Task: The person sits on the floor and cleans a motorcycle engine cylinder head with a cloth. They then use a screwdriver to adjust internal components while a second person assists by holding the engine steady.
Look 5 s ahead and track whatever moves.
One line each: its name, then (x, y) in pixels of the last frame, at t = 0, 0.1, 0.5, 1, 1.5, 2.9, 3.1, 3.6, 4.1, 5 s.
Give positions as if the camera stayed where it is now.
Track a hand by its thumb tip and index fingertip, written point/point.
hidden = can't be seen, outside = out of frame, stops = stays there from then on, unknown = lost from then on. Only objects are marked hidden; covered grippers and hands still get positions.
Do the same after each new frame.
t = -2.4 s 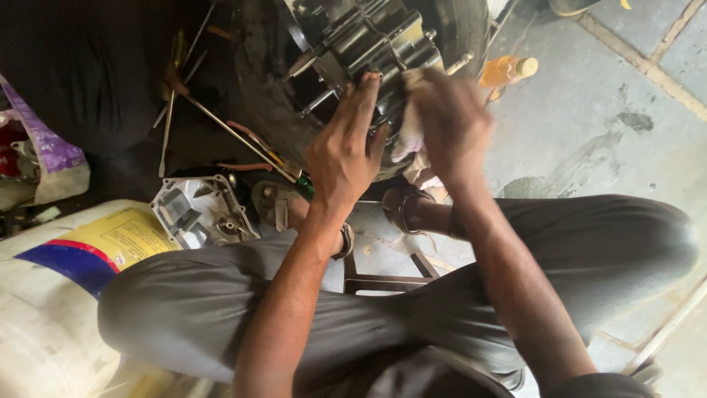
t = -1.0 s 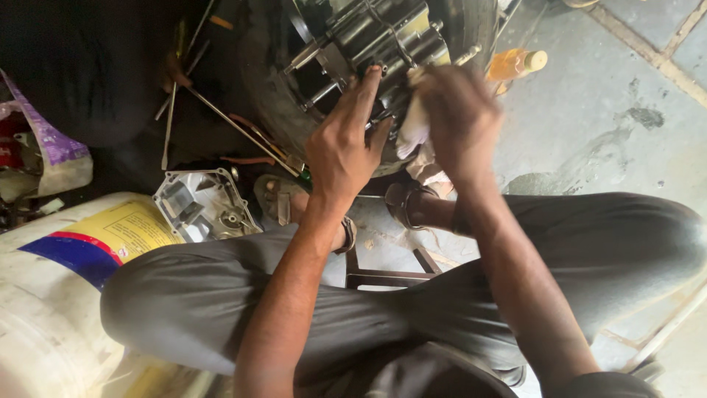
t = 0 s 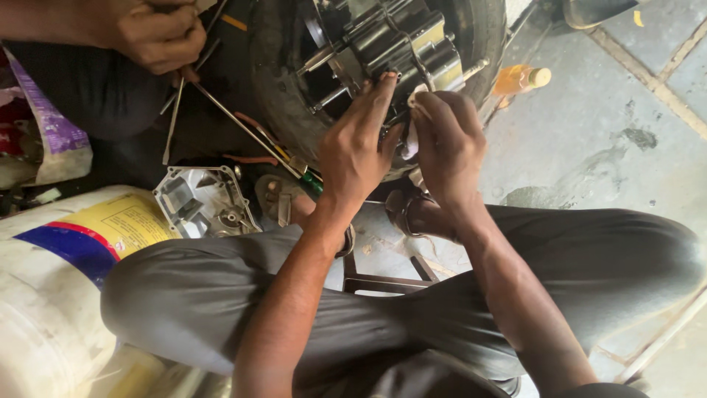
white cleaning cloth: (412, 138) (422, 134) (424, 134) (428, 130) (413, 139) (411, 128) (390, 154) (408, 139) (402, 157) (413, 154)
left hand: (399, 124)/(388, 76) (400, 124)/(387, 78) (399, 124)/(386, 79) (398, 123)/(384, 77) (397, 124)/(387, 79) (365, 98)/(379, 72) (372, 105)/(386, 68) (388, 123)/(377, 71) (387, 127)/(379, 79) (387, 140)/(382, 86)
right hand: (428, 103)/(432, 87) (436, 96)/(431, 89) (441, 94)/(439, 85) (447, 90)/(449, 79) (426, 105)/(431, 95) (420, 92)/(415, 91) (403, 112)/(402, 101) (427, 95)/(426, 79) (410, 118)/(406, 99) (420, 117)/(417, 97)

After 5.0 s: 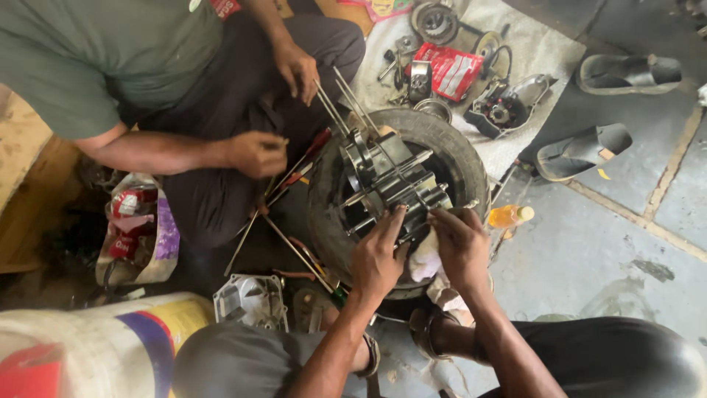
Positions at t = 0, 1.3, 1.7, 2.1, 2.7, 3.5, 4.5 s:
white cleaning cloth: (425, 256) (409, 273) (409, 269) (412, 263) (408, 268) (414, 261) (411, 261)

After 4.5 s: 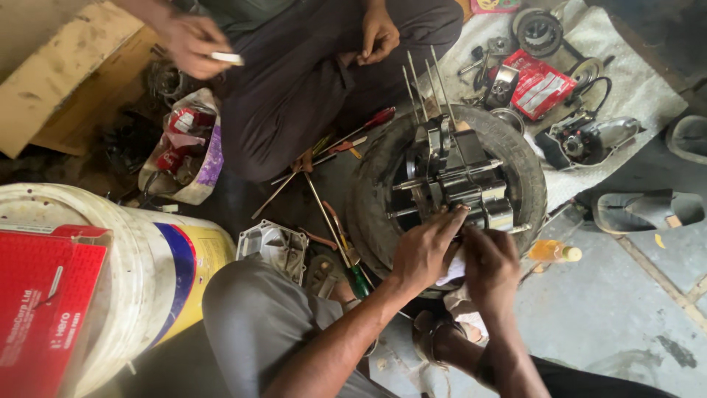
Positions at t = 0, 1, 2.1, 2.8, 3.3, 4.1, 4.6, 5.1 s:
white cleaning cloth: (454, 266) (453, 270) (460, 265) (459, 270) (468, 267) (440, 279) (455, 271) (458, 272)
left hand: (449, 242)/(460, 207) (447, 242)/(463, 206) (445, 243)/(461, 209) (445, 248)/(462, 211) (451, 247)/(460, 210) (438, 248)/(460, 217) (431, 242)/(454, 220) (436, 239)/(454, 221)
right hand: (472, 237)/(475, 225) (471, 243)/(471, 225) (478, 241)/(476, 225) (480, 245)/(476, 230) (483, 238)/(483, 225) (460, 249)/(461, 238) (469, 244)/(473, 234) (466, 246)/(471, 236)

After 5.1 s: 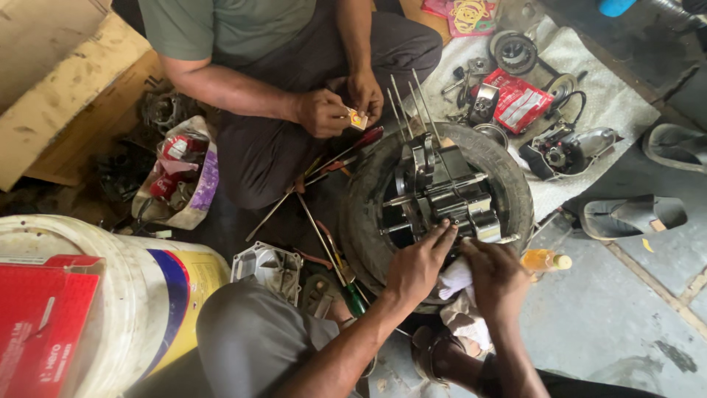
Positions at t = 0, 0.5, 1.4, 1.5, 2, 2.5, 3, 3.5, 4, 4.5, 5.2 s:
white cleaning cloth: (455, 276) (441, 284) (449, 275) (449, 277) (446, 275) (447, 273) (460, 273) (461, 268) (454, 268) (474, 261) (470, 266)
left hand: (432, 245)/(449, 226) (435, 243)/(453, 218) (433, 247)/(453, 219) (434, 246)/(453, 218) (432, 246)/(453, 220) (435, 246)/(453, 219) (429, 241)/(451, 217) (431, 244)/(454, 215) (432, 240)/(458, 213) (453, 240)/(462, 211) (455, 240)/(464, 210)
right hand: (462, 250)/(466, 240) (453, 254)/(460, 241) (456, 249)/(462, 237) (459, 246)/(466, 236) (458, 247)/(463, 236) (459, 249)/(464, 236) (473, 238)/(478, 230) (473, 245)/(476, 232) (470, 242)/(472, 230) (484, 234)/(490, 223) (478, 234)/(486, 223)

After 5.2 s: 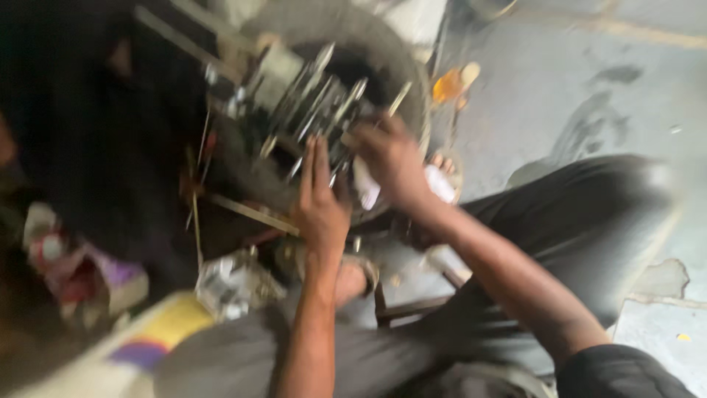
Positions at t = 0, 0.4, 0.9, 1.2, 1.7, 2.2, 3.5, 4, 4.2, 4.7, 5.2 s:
white cleaning cloth: (367, 184) (380, 156) (373, 166) (375, 159) (362, 187) (365, 187) (366, 191) (372, 204) (375, 194) (369, 209) (368, 193)
left hand: (340, 168)/(321, 136) (339, 172)/(319, 141) (337, 172)/(318, 138) (334, 170)/(313, 138) (333, 171)/(315, 140) (328, 166)/(312, 138) (335, 172)/(315, 142) (327, 178)/(315, 146) (331, 182)/(315, 150) stops
right hand: (353, 148)/(352, 132) (374, 122)/(371, 110) (366, 129)/(357, 114) (380, 125)/(375, 110) (365, 161)/(361, 150) (362, 161)/(357, 150) (365, 167)/(360, 156) (366, 175)/(361, 164) (365, 170)/(365, 158) (361, 177)/(356, 166) (364, 170)/(363, 160)

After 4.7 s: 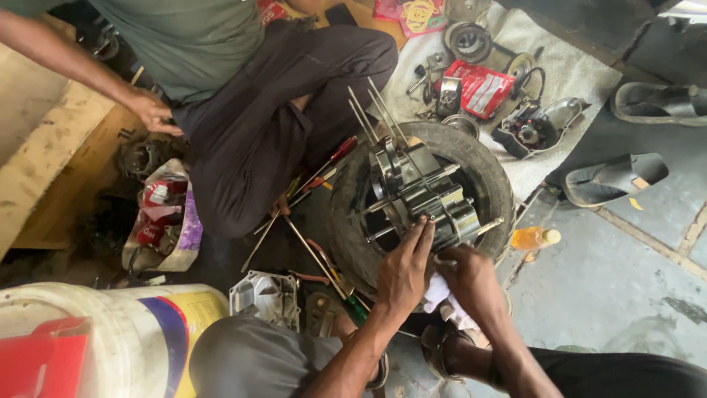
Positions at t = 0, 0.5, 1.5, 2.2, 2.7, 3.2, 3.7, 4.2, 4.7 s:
white cleaning cloth: (437, 290) (445, 277) (435, 288) (436, 282) (437, 286) (438, 296) (438, 281) (442, 291) (444, 289)

